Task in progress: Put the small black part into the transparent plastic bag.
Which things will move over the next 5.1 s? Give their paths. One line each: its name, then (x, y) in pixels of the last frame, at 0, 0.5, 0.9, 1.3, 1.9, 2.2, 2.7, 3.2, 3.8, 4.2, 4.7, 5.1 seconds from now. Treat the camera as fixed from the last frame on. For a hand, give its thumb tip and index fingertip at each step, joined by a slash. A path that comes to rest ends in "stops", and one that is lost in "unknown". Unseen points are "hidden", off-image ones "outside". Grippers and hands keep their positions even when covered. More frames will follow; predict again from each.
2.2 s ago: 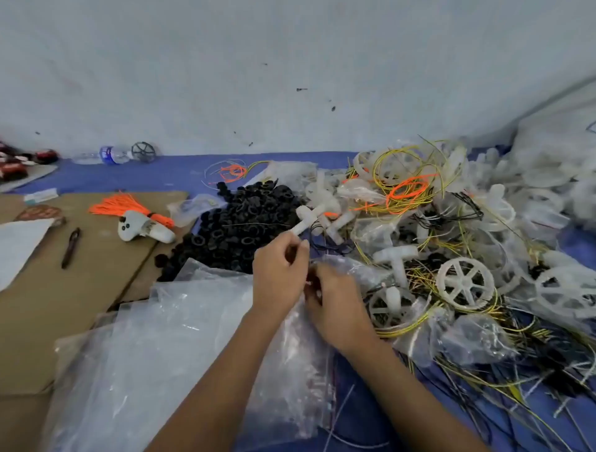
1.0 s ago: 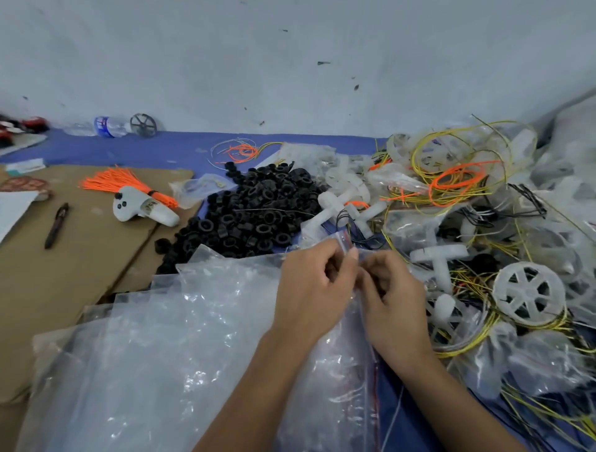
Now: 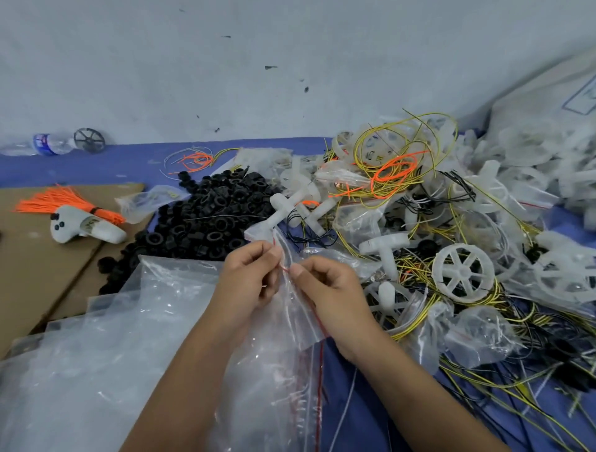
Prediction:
transparent zip bag: (233, 294) (217, 287) (227, 293) (263, 297) (255, 304) (237, 305) (224, 302) (227, 286) (233, 300) (226, 289) stops
small black part: (426, 249) (426, 249) (426, 249) (416, 233) (397, 205) (308, 279) hidden hidden (230, 329) (203, 323) (210, 322) (215, 317)
small clear packet of metal hardware: (352, 265) (352, 265) (352, 265) (352, 265) (352, 265) (352, 265) (352, 265) (352, 265) (321, 263) (343, 250) (332, 250) (330, 263)
left hand: (279, 249)/(273, 267) (284, 280)/(272, 287) (270, 267)/(256, 276) (319, 278)/(308, 291) (302, 272)/(292, 294) (289, 249)/(280, 281) (328, 263)/(310, 290) (304, 243)/(295, 273) (295, 243)/(288, 277) (276, 249)/(267, 276) (278, 252)/(280, 267) (293, 256)/(284, 269)
right hand: (293, 265)/(294, 286) (301, 291)/(292, 286) (301, 272)/(305, 264) (434, 234)/(428, 241) (393, 214)/(389, 189) (307, 282)/(302, 271) (309, 303)/(293, 296) (298, 279)/(272, 281) (329, 269)/(315, 255) (342, 263)/(345, 258) (356, 240)/(342, 249) (338, 259)/(330, 256)

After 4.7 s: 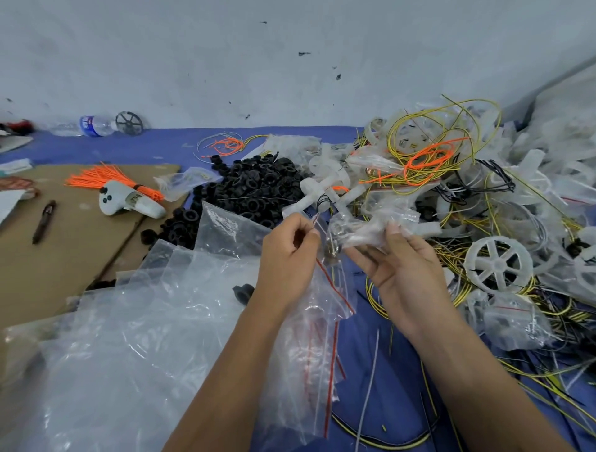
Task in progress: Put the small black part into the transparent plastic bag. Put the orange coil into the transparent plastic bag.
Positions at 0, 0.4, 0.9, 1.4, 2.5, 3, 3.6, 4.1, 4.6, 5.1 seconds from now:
transparent zip bag: (261, 266) (261, 263) (261, 263) (271, 263) (310, 241) (285, 266) (281, 261) (276, 255) (278, 257) (262, 262)
small black part: (243, 294) (247, 290) (249, 295) (248, 289) hidden (232, 280) (229, 281) (227, 279) (228, 284) (224, 303)
small clear packet of metal hardware: (365, 231) (361, 245) (340, 262) (371, 228) hidden (260, 281) (255, 279) (254, 274) (253, 278) (250, 295)
white plastic wheel with stem: (448, 279) (448, 279) (448, 279) (448, 279) (448, 279) (448, 279) (416, 264) (366, 269) (376, 256) hidden
left hand: (310, 232)/(311, 246) (323, 237)/(315, 248) (315, 255)/(315, 267) (322, 243)/(314, 263) (374, 254)/(377, 264) (341, 234)/(340, 257) (366, 251)/(334, 241) (350, 256)/(335, 265) (320, 244)/(318, 258) (345, 228)/(333, 233)
right hand: (389, 223)/(374, 231) (368, 242)/(360, 239) (331, 290)/(335, 242) (360, 231)/(368, 226) (345, 250)/(335, 269) (354, 239)/(351, 246) (415, 210)/(421, 231) (369, 251)/(369, 228) (386, 224)/(381, 237) (347, 262)/(354, 261)

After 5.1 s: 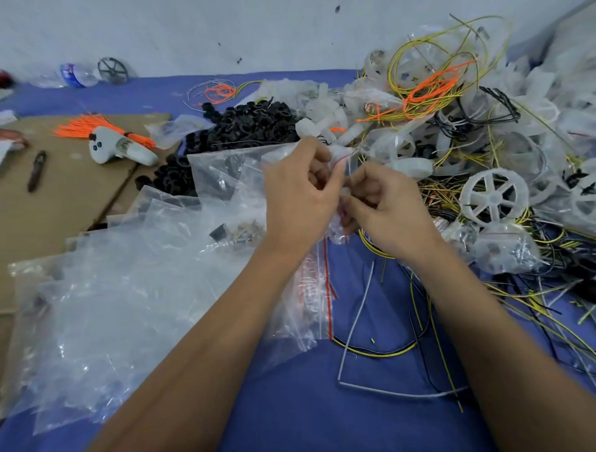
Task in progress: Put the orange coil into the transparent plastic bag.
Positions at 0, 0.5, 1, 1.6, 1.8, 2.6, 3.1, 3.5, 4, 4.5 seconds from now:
transparent zip bag: (256, 198) (269, 197) (282, 199) (273, 204) (269, 203) (264, 205) (262, 203) (266, 201) (273, 201) (257, 207)
small black part: (219, 233) (223, 238) (220, 235) (211, 238) (211, 237) (208, 236) (207, 238) (207, 237) (209, 233) (191, 242)
small clear packet of metal hardware: (245, 229) (253, 228) (254, 224) (240, 232) (238, 231) (234, 231) (234, 230) (235, 230) (235, 227) (215, 235)
white plastic wheel with stem: hidden hidden hidden (268, 204) (263, 202) (257, 199) (252, 194) (249, 196) (251, 201) (232, 203)
white plastic wheel with stem: (408, 169) (408, 169) (408, 169) (408, 169) (408, 169) (373, 180) (346, 165) (335, 193) (297, 196) (261, 199)
left hand: (339, 161)/(327, 166) (368, 173)/(367, 174) (382, 182)/(385, 182) (360, 168)/(364, 168) (340, 173)/(343, 179) (331, 195)/(332, 200) (317, 173)/(324, 180) (327, 154)/(334, 161) (352, 163)/(358, 164) (336, 164)/(342, 169)
right hand: (342, 198)/(348, 196) (343, 189)/(329, 188) (341, 208)/(331, 200) (332, 225)/(315, 221) (369, 195)/(348, 196) (399, 169)/(398, 161) (379, 157)/(374, 158) (357, 175)/(358, 187) (336, 188)/(334, 194) (341, 224)/(318, 226)

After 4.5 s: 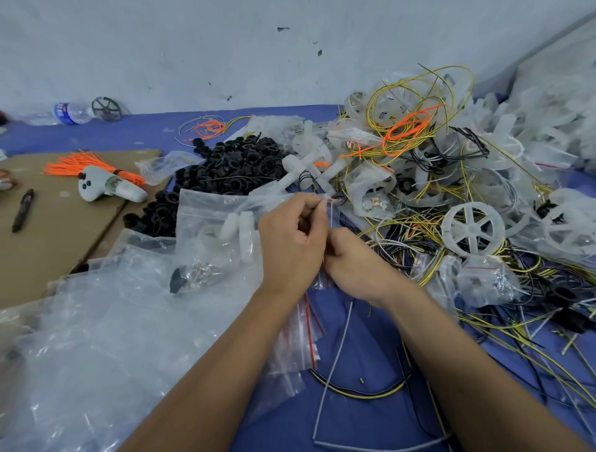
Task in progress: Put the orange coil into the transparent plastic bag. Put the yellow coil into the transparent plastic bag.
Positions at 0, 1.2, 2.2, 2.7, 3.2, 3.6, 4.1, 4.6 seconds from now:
transparent zip bag: (244, 242) (254, 237) (254, 236) (252, 238) (256, 240) (252, 240) (251, 242) (238, 243)
small black part: (177, 281) (194, 274) (194, 273) (193, 275) (194, 275) (192, 276) (191, 276) (178, 279)
small clear packet of metal hardware: (202, 272) (217, 266) (217, 266) (215, 268) (216, 268) (214, 270) (215, 270) (204, 271)
white plastic wheel with stem: (219, 240) (233, 233) (232, 235) (232, 234) (232, 234) (229, 236) (227, 236) (209, 233)
white plastic wheel with stem: (247, 237) (261, 223) (264, 224) (263, 222) (265, 224) (259, 223) (257, 225) (234, 219)
orange cord coil: (409, 128) (416, 119) (387, 204) (393, 202) (420, 189) (399, 155) (330, 226) (361, 231)
left hand: (319, 201)/(325, 206) (328, 209)/(329, 222) (355, 238)/(363, 219) (324, 222)/(323, 213) (365, 252)/(373, 227) (331, 239)/(322, 218) (328, 248)/(322, 237) (285, 229)/(289, 231)
right hand: (327, 257)/(304, 260) (405, 110)/(406, 102) (388, 186)/(382, 186) (397, 178)/(391, 182) (432, 157)/(418, 165) (436, 134)/(412, 123) (348, 215)/(331, 213) (387, 213)/(374, 207)

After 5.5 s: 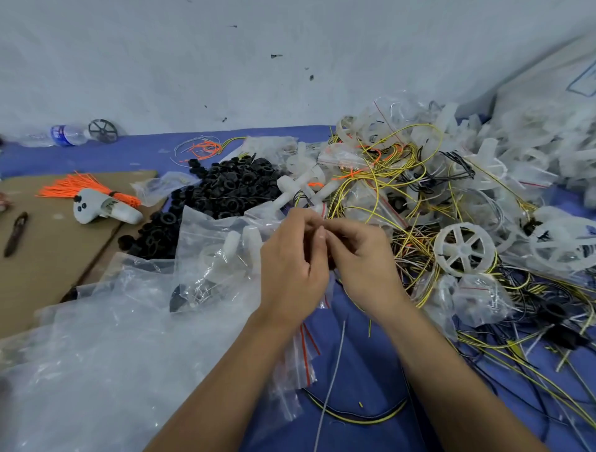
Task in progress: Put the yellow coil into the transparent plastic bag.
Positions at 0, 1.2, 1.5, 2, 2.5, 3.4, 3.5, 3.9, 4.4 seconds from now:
transparent zip bag: (244, 261) (233, 263) stops
white plastic wheel with stem: (222, 258) (208, 258) (210, 257) (212, 256) stops
white plastic wheel with stem: (251, 248) (239, 240) (241, 238) (248, 243) (250, 243) (247, 243) hidden hidden hidden
orange cord coil: hidden hidden hidden (264, 242) (272, 248) (300, 270) (303, 272) (302, 272) (296, 267)
yellow wire coil: (368, 198) (368, 198) (368, 198) (344, 223) (342, 242) (303, 210) (295, 215) (293, 223) (295, 226)
left hand: (317, 228)/(320, 222) (283, 232)/(281, 231) (289, 238)/(290, 230) (330, 238)/(321, 223) (339, 256)/(328, 237) (290, 210)/(301, 234) (283, 209)/(298, 231) (287, 217)/(301, 226) (273, 211)/(286, 223)
right hand: (322, 234)/(311, 228) (367, 222)/(347, 164) (347, 216)/(319, 188) (335, 205)/(348, 207) (358, 239)/(355, 233) (310, 185)/(321, 217) (309, 203)/(325, 234) (296, 238)/(308, 247) (310, 248)/(311, 254)

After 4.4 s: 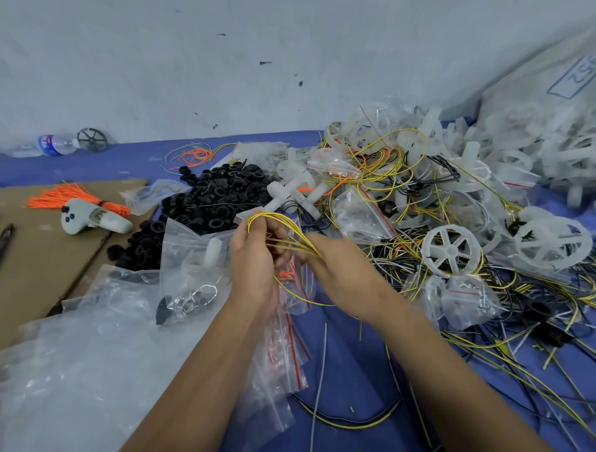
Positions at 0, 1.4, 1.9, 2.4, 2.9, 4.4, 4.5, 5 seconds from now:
transparent zip bag: (226, 270) (230, 270) (229, 271) (229, 270) (233, 270) (246, 260) stops
small black part: (164, 310) (164, 310) (165, 311) (165, 312) (168, 310) (186, 300) stops
small clear packet of metal hardware: (193, 300) (193, 301) (193, 302) (192, 303) (194, 302) (208, 286) stops
white plastic wheel with stem: (206, 265) (207, 266) (207, 265) (207, 265) (211, 265) (215, 256) stops
orange cord coil: (287, 273) hidden (269, 261) hidden hidden (245, 251) (244, 250) (242, 246)
yellow wire coil: (282, 233) (440, 155) (447, 167) (345, 185) (298, 217) (247, 228) (237, 232) (242, 236)
left hand: (262, 218)/(275, 230) (292, 259)/(291, 254) (340, 263)/(344, 264) (300, 257)/(284, 245) (299, 233)/(295, 225) (319, 231)/(319, 232) (298, 220)/(298, 224) (295, 226)/(295, 235)
right hand: (299, 254)/(301, 260) (435, 171)/(402, 207) (434, 175)/(415, 204) (363, 197)/(360, 233) (320, 229)/(342, 254) (290, 239)/(286, 241) (288, 265)/(279, 270) (313, 276)/(323, 259)

